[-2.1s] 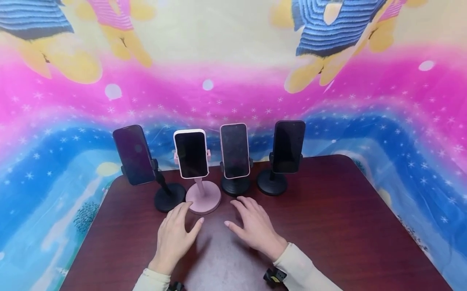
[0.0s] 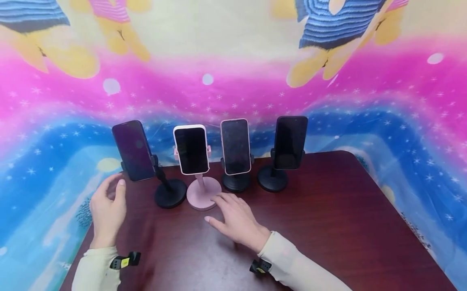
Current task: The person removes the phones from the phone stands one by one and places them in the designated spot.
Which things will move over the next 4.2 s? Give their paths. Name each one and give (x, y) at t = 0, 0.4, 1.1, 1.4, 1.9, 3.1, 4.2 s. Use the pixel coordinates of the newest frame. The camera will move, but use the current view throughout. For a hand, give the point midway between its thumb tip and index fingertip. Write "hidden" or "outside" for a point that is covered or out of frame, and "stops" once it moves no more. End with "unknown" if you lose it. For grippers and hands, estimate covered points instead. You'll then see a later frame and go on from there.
dark smartphone: (134, 150) (134, 150) (134, 150) (133, 150) (133, 150) (131, 154) (136, 169)
black phone stand: (164, 180) (164, 180) (164, 180) (164, 180) (164, 180) (163, 185) (172, 198)
left hand: (122, 177) (121, 164) (126, 155) (132, 156) (133, 157) (129, 159) (133, 178)
right hand: (209, 208) (202, 207) (197, 205) (196, 205) (193, 203) (197, 197) (207, 191)

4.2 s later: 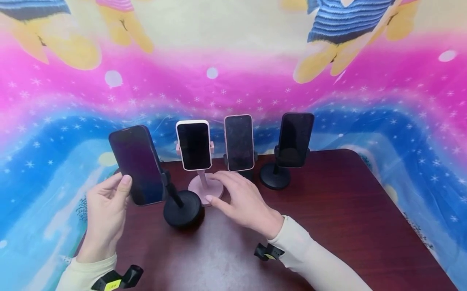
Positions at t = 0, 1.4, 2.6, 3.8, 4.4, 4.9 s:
dark smartphone: (138, 165) (194, 176) (232, 173) (226, 171) stops
black phone stand: (174, 195) (215, 208) (234, 210) stops
left hand: (135, 173) (189, 183) (226, 179) stops
right hand: (209, 188) (241, 178) (257, 169) (250, 177) (243, 174) (238, 174)

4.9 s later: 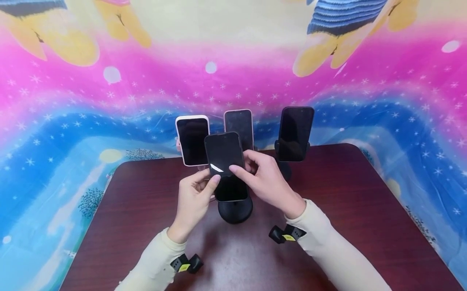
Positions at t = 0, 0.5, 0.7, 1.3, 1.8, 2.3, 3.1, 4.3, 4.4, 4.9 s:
dark smartphone: (226, 166) (230, 167) (233, 167) (237, 167) (234, 167) (233, 166) (234, 164) (234, 156) (235, 155) (258, 130)
left hand: (223, 174) (226, 173) (227, 172) (230, 172) (226, 176) (226, 178) (224, 180) (226, 182) (227, 183) (223, 185)
right hand: (237, 169) (244, 172) (242, 169) (243, 166) (241, 165) (238, 164) (240, 162) (241, 151) (242, 149) (264, 125)

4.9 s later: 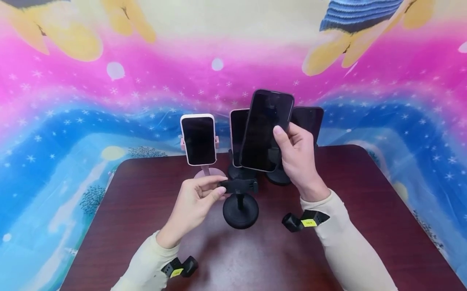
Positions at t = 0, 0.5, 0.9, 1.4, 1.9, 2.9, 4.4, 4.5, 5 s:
dark smartphone: (266, 131) (270, 132) (270, 135) (270, 138) (275, 142) (287, 153) (305, 167) (308, 169) (314, 174)
black phone stand: (240, 200) (240, 200) (241, 200) (240, 200) (241, 200) (240, 201) (209, 205) (207, 205) (198, 203)
left hand: (229, 186) (228, 186) (229, 186) (229, 186) (229, 184) (233, 187) (187, 188) (183, 188) (170, 187)
right hand: (273, 126) (277, 128) (276, 130) (277, 133) (283, 139) (295, 151) (314, 162) (316, 164) (323, 171)

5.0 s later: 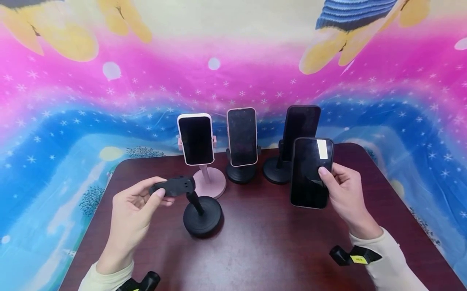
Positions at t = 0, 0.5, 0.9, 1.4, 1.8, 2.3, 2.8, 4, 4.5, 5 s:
dark smartphone: (312, 173) (316, 182) (321, 187) (324, 192) (325, 194) (326, 197) (328, 199) (328, 203) (333, 205) (339, 209)
black phone stand: (196, 203) (186, 198) (178, 194) (170, 187) (165, 181) (161, 174) (162, 168) stops
left hand: (167, 187) (153, 184) (142, 181) (134, 173) (130, 165) (129, 157) (134, 148) (139, 147) (138, 145) (129, 142)
right hand: (320, 169) (324, 177) (330, 183) (333, 189) (333, 191) (333, 194) (336, 197) (335, 201) (339, 203) (347, 208)

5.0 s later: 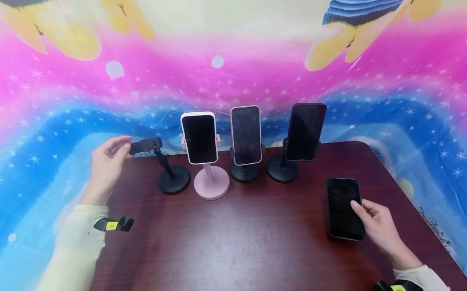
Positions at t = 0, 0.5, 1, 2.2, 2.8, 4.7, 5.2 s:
dark smartphone: (345, 209) (348, 211) (351, 217) (367, 229) (373, 230) hidden (411, 237)
left hand: (132, 141) (121, 143) (127, 153) (214, 207) (231, 223) (234, 225) (235, 225)
right hand: (353, 208) (356, 210) (357, 214) (379, 228) (383, 229) unknown

